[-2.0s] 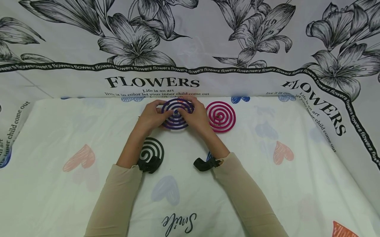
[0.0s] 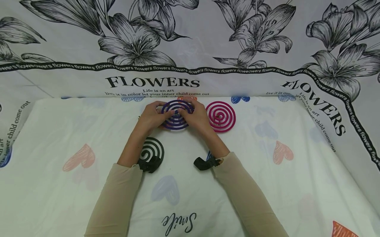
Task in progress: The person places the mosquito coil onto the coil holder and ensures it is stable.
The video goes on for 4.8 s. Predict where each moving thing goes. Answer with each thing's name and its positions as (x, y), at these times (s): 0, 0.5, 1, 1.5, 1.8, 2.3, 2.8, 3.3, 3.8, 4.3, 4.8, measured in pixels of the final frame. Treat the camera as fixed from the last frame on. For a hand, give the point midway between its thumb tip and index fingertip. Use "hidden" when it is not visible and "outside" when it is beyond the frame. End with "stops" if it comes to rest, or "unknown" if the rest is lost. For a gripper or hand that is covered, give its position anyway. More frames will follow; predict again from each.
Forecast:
left hand: (166, 109) (165, 107) (165, 107) (165, 106) (164, 103) (162, 98) (154, 106) (137, 122) (123, 139) (119, 144) (126, 151)
right hand: (176, 104) (177, 104) (177, 104) (177, 104) (177, 103) (176, 101) (172, 102) (165, 110) (154, 121) (146, 133) (143, 145)

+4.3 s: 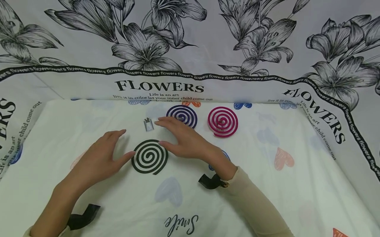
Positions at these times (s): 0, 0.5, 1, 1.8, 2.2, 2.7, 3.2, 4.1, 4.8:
left hand: (126, 144) (133, 152) (139, 157) (143, 163) (139, 163) stops
right hand: (152, 134) (149, 146) (151, 150) (154, 157) stops

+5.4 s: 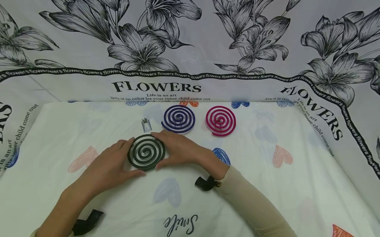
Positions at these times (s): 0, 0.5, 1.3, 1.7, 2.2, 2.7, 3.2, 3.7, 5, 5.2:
dark green mosquito coil: (146, 151) (146, 146) (144, 134) (144, 125) (140, 109) (141, 111) (142, 112) (143, 113) (143, 116) (144, 116)
left hand: (135, 155) (135, 149) (134, 138) (136, 131) (132, 116) (131, 113) (124, 106) (128, 107) (130, 112) (130, 112)
right hand: (148, 151) (149, 145) (148, 133) (147, 123) (139, 103) (140, 102) (139, 101) (140, 102) (140, 105) (141, 106)

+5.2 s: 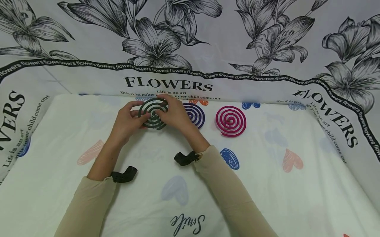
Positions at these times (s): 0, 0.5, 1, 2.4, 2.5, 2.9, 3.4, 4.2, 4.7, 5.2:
dark green mosquito coil: (154, 113) (152, 116) (143, 118) stops
left hand: (141, 109) (140, 110) (133, 112) (129, 111) stops
right hand: (152, 103) (151, 104) (143, 108) (138, 107) stops

